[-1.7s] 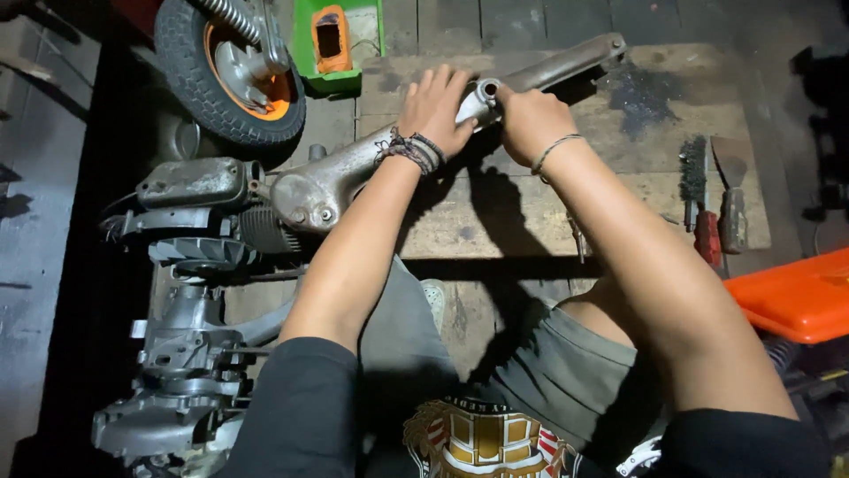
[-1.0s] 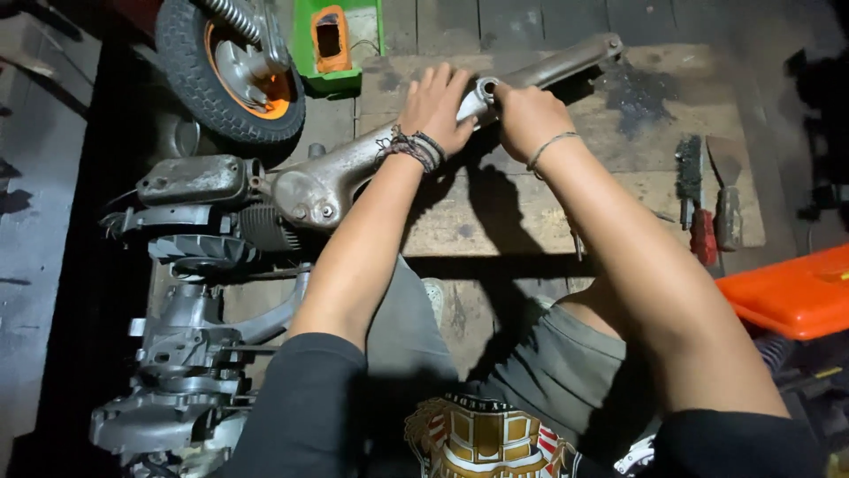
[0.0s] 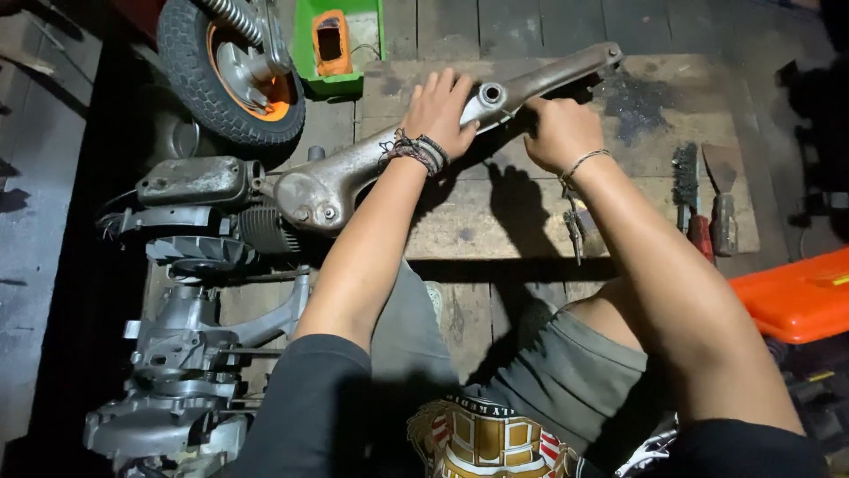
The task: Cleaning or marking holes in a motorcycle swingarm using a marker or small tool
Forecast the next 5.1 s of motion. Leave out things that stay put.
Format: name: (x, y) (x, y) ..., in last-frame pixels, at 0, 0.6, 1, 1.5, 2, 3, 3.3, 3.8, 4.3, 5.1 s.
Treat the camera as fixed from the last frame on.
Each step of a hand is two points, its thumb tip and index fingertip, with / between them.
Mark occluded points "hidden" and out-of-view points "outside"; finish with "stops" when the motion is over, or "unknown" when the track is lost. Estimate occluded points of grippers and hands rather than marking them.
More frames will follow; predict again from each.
small dark-handled screwdriver-like tool: (523, 110) (511, 112) (510, 112) (506, 111) hidden hidden (515, 113) (547, 107) (545, 108) (528, 110)
right hand: (531, 133)/(524, 113) (521, 123)/(513, 111) (530, 122)/(509, 103) (531, 126)/(511, 110) (521, 127)/(507, 114) (529, 130)/(505, 113) (537, 124)/(514, 113) (551, 112)/(521, 102) (546, 112)/(529, 107) (533, 112)/(503, 100)

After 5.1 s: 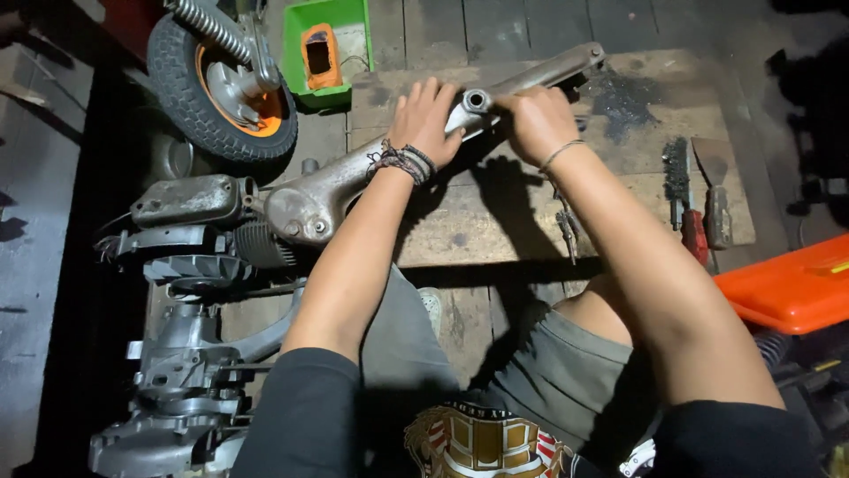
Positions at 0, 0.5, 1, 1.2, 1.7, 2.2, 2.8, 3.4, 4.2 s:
small dark-handled screwdriver-like tool: (512, 113) (495, 114) (496, 119) (496, 121) hidden hidden hidden hidden (518, 120)
right hand: (517, 115)/(487, 105) (504, 119)/(492, 120) (501, 126)/(488, 121) (497, 130)/(500, 130) (504, 130)/(496, 128) (501, 130)/(490, 121) (507, 133)/(498, 131) (508, 132)/(495, 127) (514, 118)/(493, 119)

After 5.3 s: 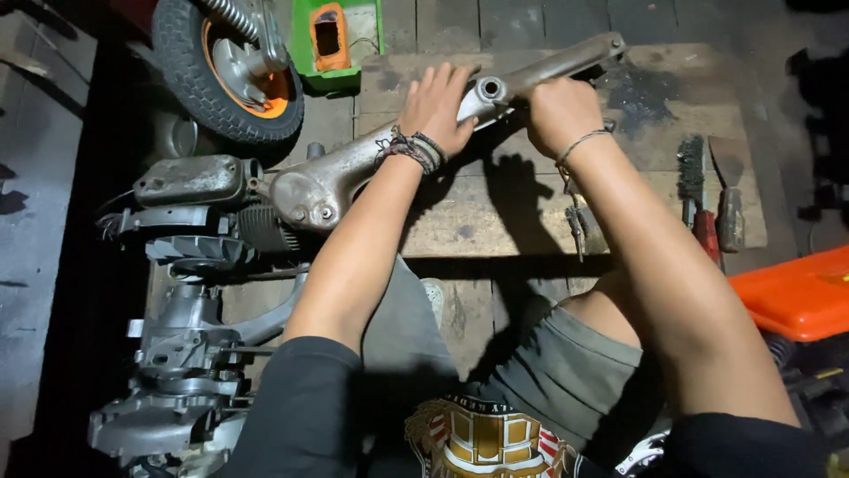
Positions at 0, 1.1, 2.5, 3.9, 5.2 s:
small dark-handled screwdriver-like tool: (541, 113) hidden hidden hidden (565, 98)
right hand: (544, 110)/(537, 112) (519, 113)/(509, 110) (514, 118)/(503, 103) (509, 114)/(505, 112) (560, 106)/(538, 99)

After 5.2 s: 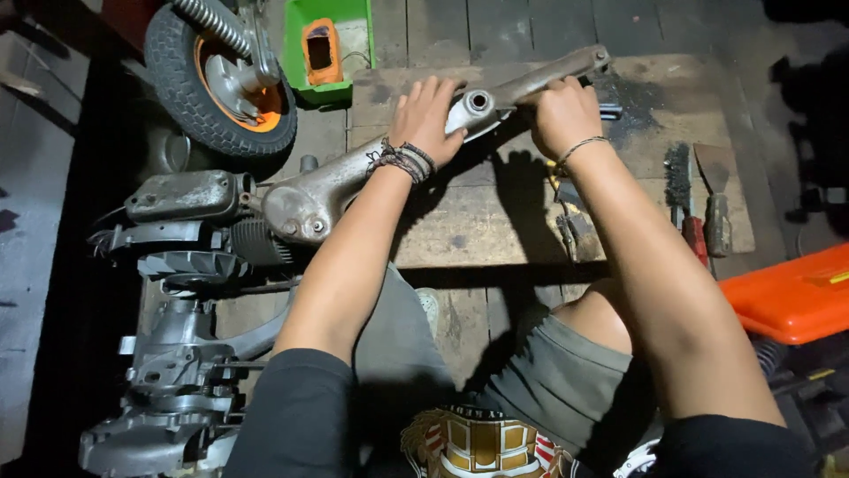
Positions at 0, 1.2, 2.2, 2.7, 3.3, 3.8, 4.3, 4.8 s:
long silver metal swingarm: (455, 121) (456, 121) (455, 121) (456, 123) (445, 133) (428, 157) (427, 160) (425, 136)
small dark-handled screwdriver-like tool: (552, 109) (530, 119) (530, 87) (512, 116) (521, 122) (530, 128) (511, 144) (505, 143)
left hand: (464, 130)/(459, 87) (464, 130)/(459, 89) (461, 130)/(463, 87) (458, 133)/(463, 86) (429, 172)/(426, 140) (344, 164)/(337, 129) (319, 188)/(302, 145) (409, 155)/(394, 127)
right hand: (547, 117)/(526, 110) (525, 116)/(518, 122) (523, 92)/(512, 95) (524, 130)/(510, 121) (505, 124)/(503, 128) (533, 146)/(541, 119) (514, 160)/(518, 140) (507, 159)/(498, 129)

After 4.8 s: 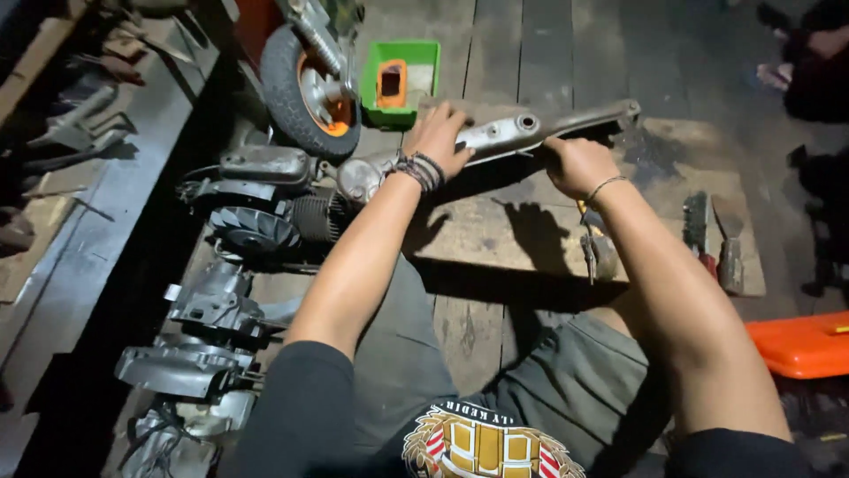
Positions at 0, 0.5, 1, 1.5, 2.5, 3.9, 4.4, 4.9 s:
small dark-handled screwdriver-like tool: (549, 159) (528, 130) (511, 136) (510, 138) (507, 132) stops
right hand: (549, 171)/(545, 148) (537, 140)/(528, 128) (522, 149)/(516, 145) (524, 147)/(516, 144) (528, 142)/(513, 142) (523, 145)/(515, 142) (536, 146)/(510, 136) (534, 146)/(507, 133)

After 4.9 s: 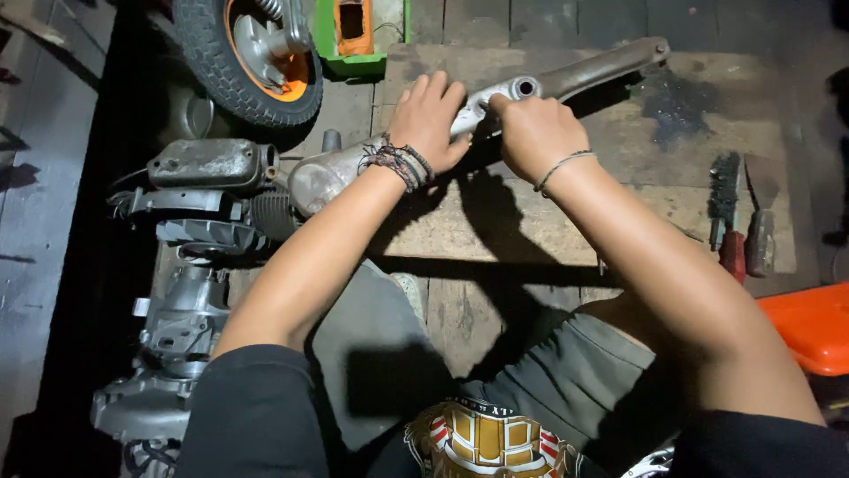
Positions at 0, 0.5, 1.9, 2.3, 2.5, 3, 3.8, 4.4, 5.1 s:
right hand: (531, 131)/(494, 110) (535, 140)/(502, 124) (535, 137)/(503, 124) (515, 126)/(491, 114) stops

